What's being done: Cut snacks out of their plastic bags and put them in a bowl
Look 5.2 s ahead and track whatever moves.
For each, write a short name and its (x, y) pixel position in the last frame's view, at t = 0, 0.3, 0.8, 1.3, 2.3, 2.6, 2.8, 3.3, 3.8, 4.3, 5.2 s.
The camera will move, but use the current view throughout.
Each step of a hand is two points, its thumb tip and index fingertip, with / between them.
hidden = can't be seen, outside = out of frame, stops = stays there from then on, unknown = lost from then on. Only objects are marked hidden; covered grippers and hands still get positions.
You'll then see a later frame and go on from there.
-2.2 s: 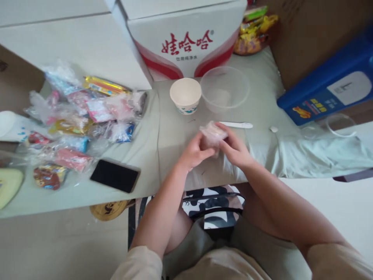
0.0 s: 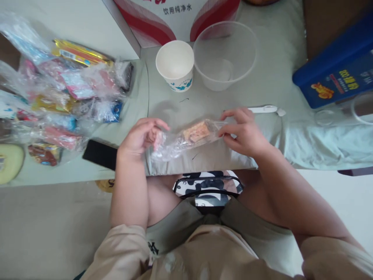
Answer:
orange snack packet: (196, 132) (196, 132) (213, 124) (215, 108) (221, 67) stops
clear plastic wrapping: (182, 141) (186, 153) (192, 142) (157, 118) (165, 132) (185, 121) (189, 126) (184, 118) (189, 120) (189, 127) (189, 146)
left hand: (159, 120)/(166, 131) (194, 140)/(191, 127) (190, 118)/(188, 128) (140, 101)/(161, 113) (148, 111)/(154, 122) (158, 105)/(160, 101) (163, 107)/(162, 109) (146, 105)/(126, 93) (168, 125)/(157, 106) (159, 120)/(153, 122) (131, 99)/(158, 106)
right hand: (224, 132)/(218, 135) (215, 146)/(210, 148) (203, 135)/(204, 122) unknown

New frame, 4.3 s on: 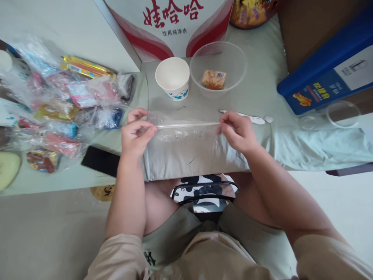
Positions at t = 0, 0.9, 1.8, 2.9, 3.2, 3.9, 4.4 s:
clear plastic wrapping: (185, 132) (186, 150) (194, 137) (194, 134) (193, 133) (184, 118) (171, 125)
left hand: (158, 126)/(153, 129) (133, 108)/(157, 114) (185, 136)/(186, 124) (189, 130)/(184, 129) (181, 128)/(176, 126) (176, 125)/(170, 120) (166, 119)/(160, 121)
right hand: (217, 125)/(219, 129) (194, 158)/(199, 155) (204, 134)/(199, 122) (200, 132)/(200, 133) (209, 127)/(207, 124) (198, 134)/(198, 132) (186, 136)/(181, 134)

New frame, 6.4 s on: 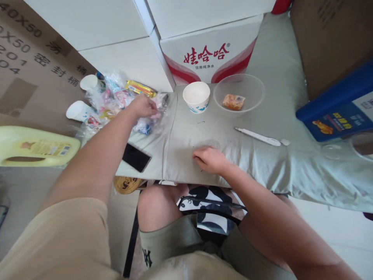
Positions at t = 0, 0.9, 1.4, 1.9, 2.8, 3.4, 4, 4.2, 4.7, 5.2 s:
white utility knife: (258, 136) (258, 136) (258, 136) (258, 136) (228, 135) (248, 125) (253, 125) stops
pink snack packet: (154, 111) (206, 142) (219, 145) (219, 133) (209, 131) (214, 141) (221, 153) (220, 153) (214, 152) (209, 148)
clear plastic wrapping: (155, 114) (209, 146) (218, 143) (219, 132) (209, 130) (212, 139) (219, 142) (214, 141) (202, 146) (210, 142)
left hand: (160, 109)/(154, 107) (209, 146)/(202, 133) (216, 158)/(219, 132) (222, 142)/(214, 123) (214, 139)/(205, 126) (206, 138)/(200, 139) (207, 144)/(203, 140) (199, 139)/(198, 138) (188, 130)/(182, 138) (199, 134)/(190, 124)
right hand: (198, 159)/(194, 162) (206, 150)/(207, 150) (215, 143)/(221, 132) unknown

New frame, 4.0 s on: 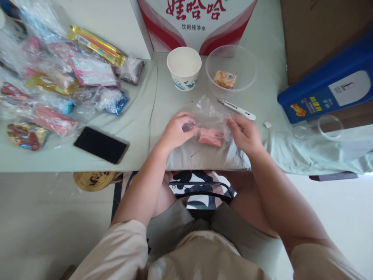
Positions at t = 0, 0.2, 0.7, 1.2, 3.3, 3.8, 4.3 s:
pink snack packet: (210, 137) (210, 138) (203, 136) (198, 133) (248, 81) (232, 76) (232, 76)
clear plastic wrapping: (210, 124) (205, 123) (192, 130) (200, 125) (185, 137) (180, 139) (187, 145)
left hand: (197, 127)/(193, 123) (187, 122)/(186, 121) (177, 110)/(168, 120) (187, 116)/(176, 104) (168, 106)/(162, 115) (177, 110)/(169, 121) (165, 99)/(174, 112)
right hand: (230, 119)/(224, 120) (250, 112)/(245, 108) (220, 126)/(218, 119) (204, 143)/(197, 141) (231, 85)/(231, 81) (214, 124)/(217, 107) (195, 147)/(194, 133)

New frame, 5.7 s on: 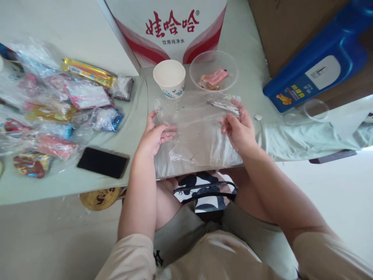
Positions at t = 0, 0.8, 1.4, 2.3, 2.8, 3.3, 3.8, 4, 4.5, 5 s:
clear plastic wrapping: (195, 124) (195, 132) (191, 131) (193, 134) (200, 163) (195, 137) (202, 122) (198, 126) (195, 130) (194, 126)
left hand: (169, 124)/(158, 112) (158, 120)/(156, 120) (161, 121)/(158, 117) (159, 118)/(157, 123) (180, 132)/(176, 135) (159, 111)/(179, 121) (185, 124)/(182, 125) (192, 128)/(195, 124) (188, 126)/(181, 120) (186, 123)/(184, 119)
right hand: (225, 112)/(229, 101) (232, 113)/(231, 111) (226, 120)/(224, 116) (230, 118)/(231, 122) (216, 123)/(210, 125) (204, 129)/(207, 134) (214, 115)/(215, 122) (212, 114)/(214, 122) (203, 130)/(202, 124) (201, 130)/(199, 128)

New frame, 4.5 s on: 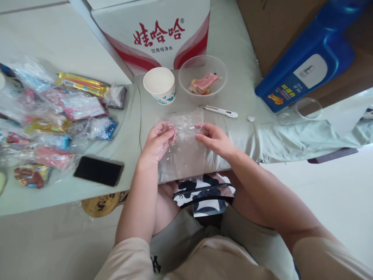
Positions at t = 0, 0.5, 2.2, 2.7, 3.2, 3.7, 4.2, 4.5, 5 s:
clear plastic wrapping: (185, 136) (185, 132) (184, 141) (187, 137) (187, 138) (186, 130) (188, 137) (198, 121) (193, 138)
left hand: (178, 132)/(171, 127) (175, 130)/(175, 125) (155, 117)/(173, 133) (154, 117)/(171, 133) (177, 131)/(168, 114) (178, 133)/(176, 129) (159, 119)/(166, 132) (167, 124)/(162, 122) (193, 135)/(194, 133)
right hand: (192, 136)/(193, 129) (191, 136)/(190, 134) (205, 125)/(194, 138) (203, 141)/(202, 149) (200, 135)/(202, 114) (197, 133)/(198, 129) (214, 117)/(209, 133) (207, 130)/(209, 117) (197, 142)/(200, 135)

